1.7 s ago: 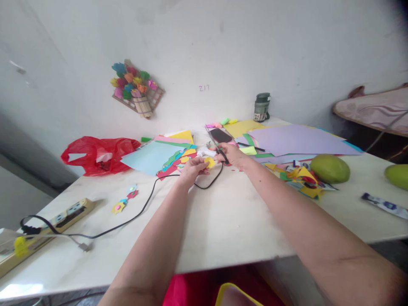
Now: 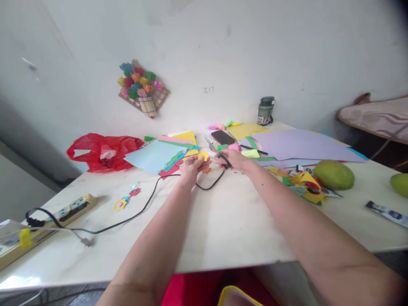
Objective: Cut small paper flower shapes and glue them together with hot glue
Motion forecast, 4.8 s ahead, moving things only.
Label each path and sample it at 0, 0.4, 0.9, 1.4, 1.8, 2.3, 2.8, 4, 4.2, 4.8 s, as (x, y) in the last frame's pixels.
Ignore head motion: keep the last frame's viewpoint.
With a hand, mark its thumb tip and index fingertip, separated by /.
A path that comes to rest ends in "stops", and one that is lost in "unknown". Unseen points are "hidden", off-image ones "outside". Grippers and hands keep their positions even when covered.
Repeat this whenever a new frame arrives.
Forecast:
black-handled scissors: (219, 154) (219, 160) (219, 162) stops
right hand: (212, 163)/(216, 159) (215, 165)/(221, 168) (217, 169)/(222, 169) (216, 171)/(221, 170) (217, 170)/(221, 170) (217, 170)/(220, 170) (217, 170)/(219, 169) stops

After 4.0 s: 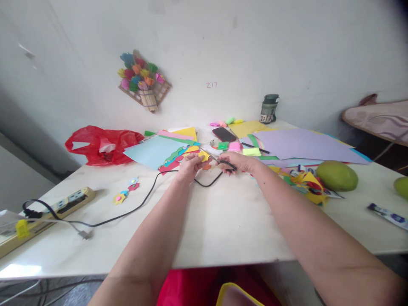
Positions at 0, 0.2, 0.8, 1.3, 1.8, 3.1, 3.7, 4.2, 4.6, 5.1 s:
left hand: (204, 157)/(200, 159) (204, 157)/(200, 159) (207, 158)/(206, 160) stops

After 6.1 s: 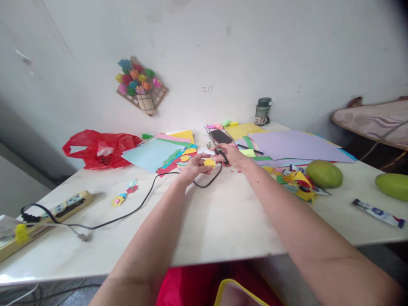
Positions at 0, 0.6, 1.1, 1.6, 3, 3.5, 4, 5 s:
black-handled scissors: (218, 149) (218, 148) (219, 145) (218, 146) (215, 150) (218, 149) (215, 153) (214, 159)
small yellow paper piece: (209, 162) (209, 160) (206, 158) (209, 155) (204, 158) (202, 157) (196, 158) (199, 159)
left hand: (214, 167)/(211, 158) (208, 159)/(205, 161) (206, 160)/(204, 158) (205, 159)/(203, 151) (207, 160)/(204, 163) (207, 156)/(202, 161) (201, 154)/(197, 158) (203, 160)/(200, 163)
right hand: (211, 160)/(213, 152) (210, 156)/(213, 148) (210, 154)/(214, 148) (214, 155)/(214, 147) (210, 158)/(211, 149) (210, 156)/(214, 150) (208, 154)/(211, 154) (208, 166)/(212, 164)

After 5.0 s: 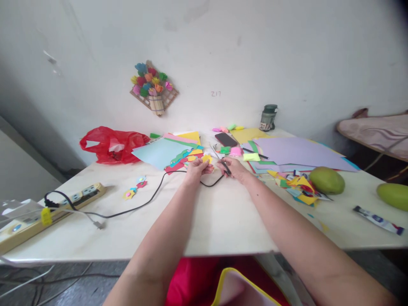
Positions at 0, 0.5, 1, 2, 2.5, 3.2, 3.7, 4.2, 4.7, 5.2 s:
black-handled scissors: (221, 160) (223, 163) (222, 165) (222, 164) (221, 165) (221, 165) (228, 156) (222, 157) (224, 157) (223, 161)
small yellow paper piece: (207, 159) (206, 159) (207, 160) (207, 161) (208, 161) (207, 160) (212, 163) (216, 168) (211, 161) (207, 158)
left hand: (210, 160)/(207, 163) (210, 161)/(207, 162) (211, 162)/(208, 163) (212, 163)/(208, 166) (212, 163)/(209, 165) (212, 163)/(210, 163) (216, 168)/(211, 169) (218, 170)/(212, 172) (214, 164)/(210, 164) (208, 160)/(205, 162)
right hand: (215, 166)/(218, 164) (220, 167)/(224, 170) (219, 169)/(223, 173) (219, 172)/(222, 171) (218, 173)/(222, 173) (218, 171)/(222, 174) (221, 166)/(224, 159) (218, 167)/(218, 158) (216, 164)/(220, 157) (217, 166)/(223, 168)

